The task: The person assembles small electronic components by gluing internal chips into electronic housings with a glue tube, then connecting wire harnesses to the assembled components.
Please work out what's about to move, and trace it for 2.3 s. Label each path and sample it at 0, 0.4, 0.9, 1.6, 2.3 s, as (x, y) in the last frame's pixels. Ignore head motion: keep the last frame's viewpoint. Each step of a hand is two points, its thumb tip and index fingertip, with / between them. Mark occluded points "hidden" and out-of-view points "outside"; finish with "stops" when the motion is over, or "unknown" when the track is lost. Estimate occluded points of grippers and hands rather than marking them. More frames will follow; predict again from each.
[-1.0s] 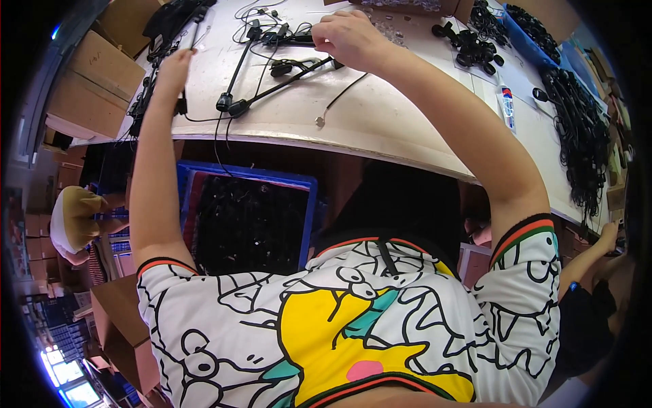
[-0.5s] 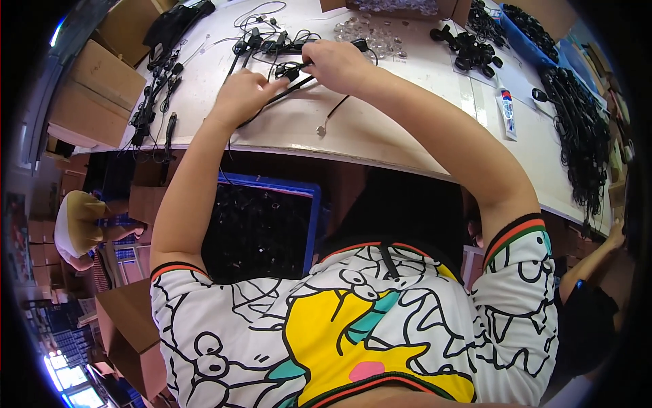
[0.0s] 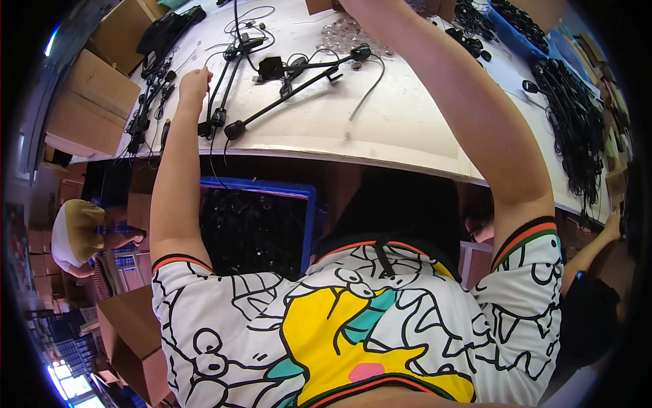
black gooseneck clip lamp with cable: (316, 64) (332, 46) (417, 87) (289, 59) (301, 104)
left hand: (208, 67)/(212, 76) (256, 46)/(294, 69) (315, 80)/(309, 65) outside (252, 70)/(264, 57)
right hand: outside outside (539, 21)/(508, 14) (333, 96)/(322, 91) outside

